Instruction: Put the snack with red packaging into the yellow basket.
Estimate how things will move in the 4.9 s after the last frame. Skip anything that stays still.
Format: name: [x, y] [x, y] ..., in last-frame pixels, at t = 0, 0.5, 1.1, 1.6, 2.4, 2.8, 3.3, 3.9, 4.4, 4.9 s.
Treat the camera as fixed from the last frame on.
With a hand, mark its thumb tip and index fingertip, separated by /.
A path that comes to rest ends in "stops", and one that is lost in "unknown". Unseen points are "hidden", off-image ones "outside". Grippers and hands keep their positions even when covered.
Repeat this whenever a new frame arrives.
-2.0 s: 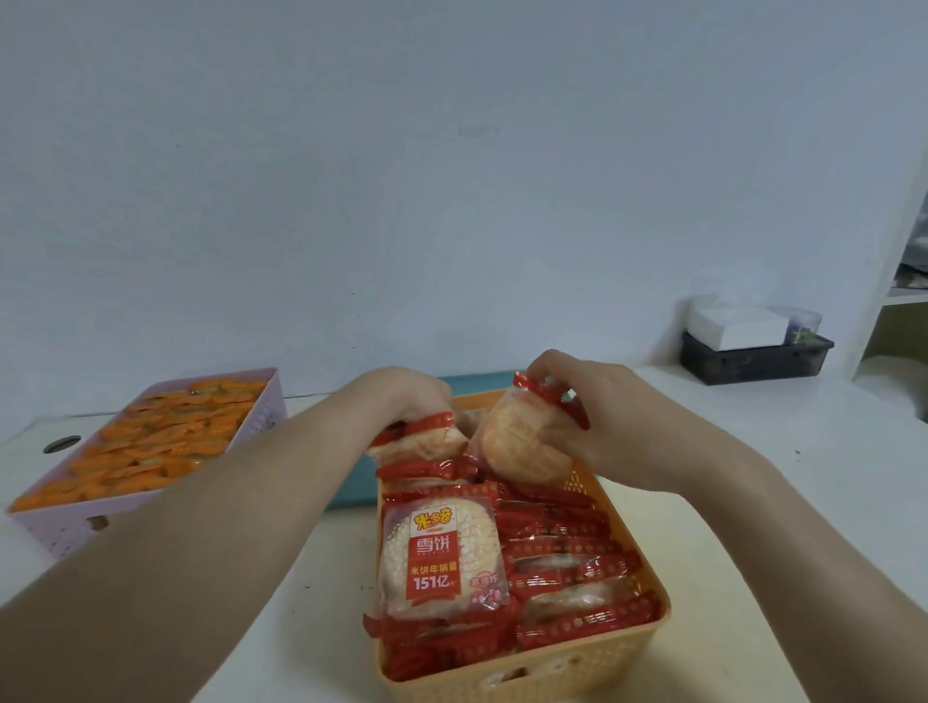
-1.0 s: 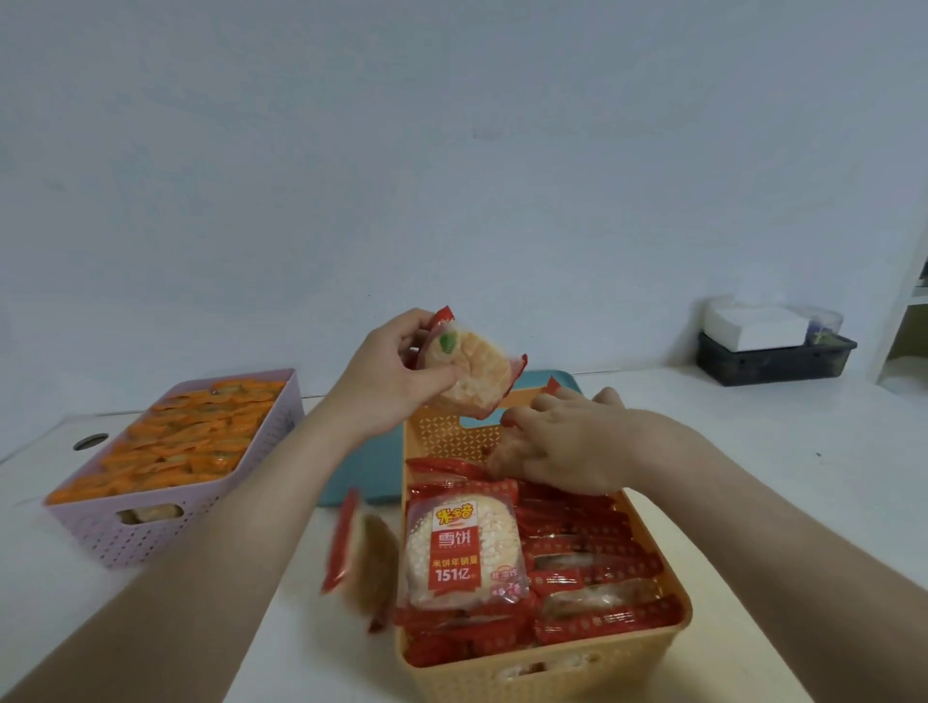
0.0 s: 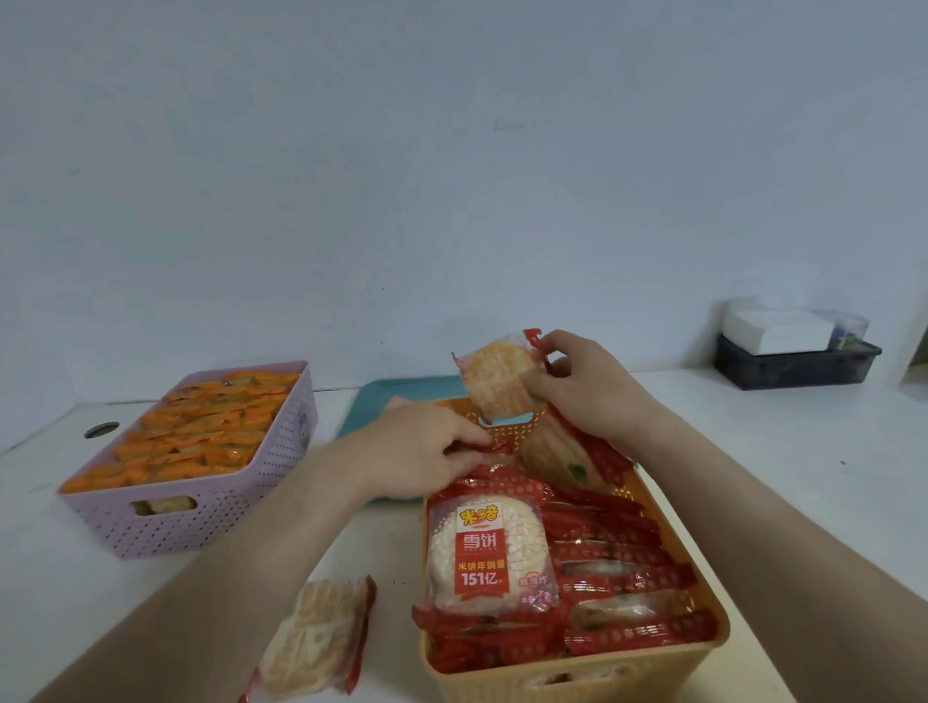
red-edged rice cracker packet: [568, 457] [568, 457] [538, 405] [482, 413] hidden hidden hidden hidden hidden hidden
red-edged rice cracker packet: [500, 377] [486, 434] hidden hidden hidden hidden hidden hidden hidden hidden
red-edged rice cracker packet: hidden hidden [576, 455] [577, 450] [579, 442] [578, 432] [584, 429] [554, 447] [556, 459] hidden
red-edged rice cracker packet: hidden hidden hidden hidden hidden hidden hidden [530, 366] [541, 403] [516, 439]
left hand: [492, 453]/[503, 445] [479, 428]/[483, 420] [467, 423]/[485, 418] [449, 423]/[464, 412] [531, 416]/[540, 424] [544, 453]/[544, 450] [525, 431]/[532, 432] [505, 367]/[540, 335] [542, 421]/[560, 393] [506, 473]/[509, 427]
right hand: [526, 367]/[524, 363] [483, 433]/[468, 442] [548, 380]/[525, 345] [459, 413]/[459, 368] [569, 398]/[542, 378] [577, 404]/[556, 334] [575, 413]/[573, 342] [544, 438]/[500, 349] [533, 416]/[524, 363] [518, 469]/[493, 403]

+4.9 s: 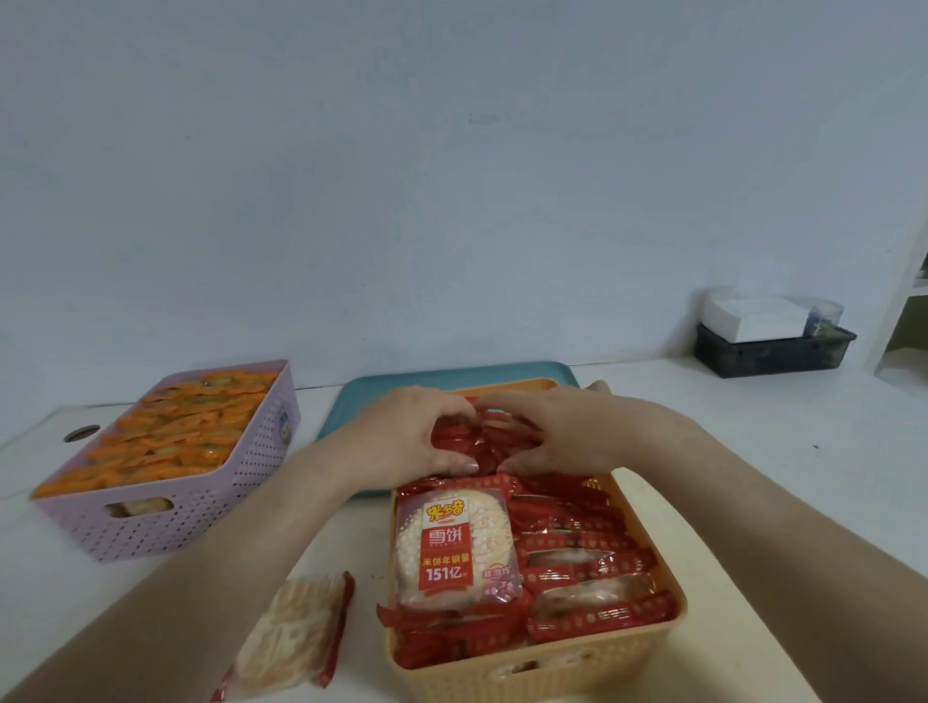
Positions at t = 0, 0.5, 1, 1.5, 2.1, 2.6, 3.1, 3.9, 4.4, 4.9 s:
red-edged rice cracker packet: [452, 549] [455, 546] [436, 466] [476, 400] [513, 422] hidden hidden hidden hidden hidden
red-edged rice cracker packet: [291, 633] [291, 633] [291, 633] [315, 556] [432, 356] [537, 366] [522, 377] hidden hidden hidden
left hand: [480, 466]/[484, 421] [497, 541]/[492, 468] [456, 496]/[433, 389] [344, 600]/[347, 506] [415, 327]/[432, 285] [520, 354]/[522, 322] [503, 406]/[507, 404] [467, 465]/[453, 409] [455, 480]/[435, 414] [449, 545]/[419, 473]
right hand: [490, 462]/[467, 397] [493, 438]/[479, 423] [441, 468]/[422, 405] [495, 380]/[493, 361] [533, 416]/[503, 414] [533, 362]/[531, 315] [526, 374]/[519, 344] [468, 442]/[491, 395] [495, 422]/[501, 376] [577, 445]/[569, 403]

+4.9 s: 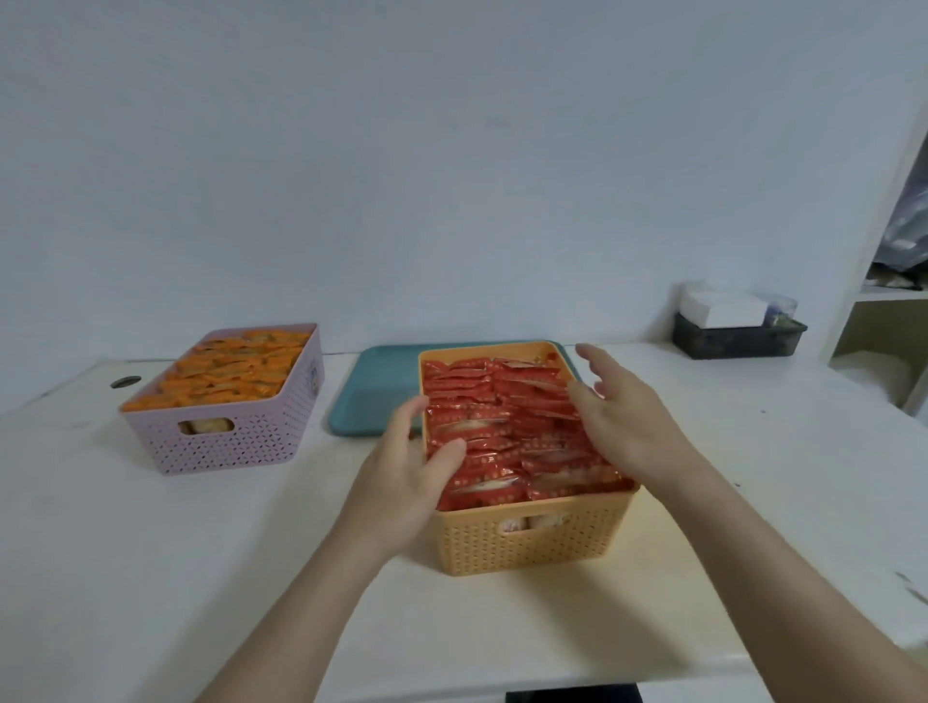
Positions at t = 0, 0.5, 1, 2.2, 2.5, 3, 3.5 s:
yellow plastic basket: [522, 457] [523, 428] [523, 343] [514, 347] stops
purple basket of orange snacks: [229, 396] [229, 396] [229, 396] [241, 394] [244, 378] [391, 341] [401, 361]
left hand: [472, 437]/[448, 394] [475, 430]/[474, 396] [482, 338]/[492, 325] [163, 389]/[119, 386] [159, 382]/[170, 372] [336, 344]/[344, 334] [357, 364]/[353, 353]
right hand: [570, 373]/[565, 347] [610, 382]/[572, 398] [591, 327]/[558, 322] [268, 375]/[278, 392] [285, 378]/[264, 370] [438, 325]/[421, 343] [550, 323]/[570, 297]

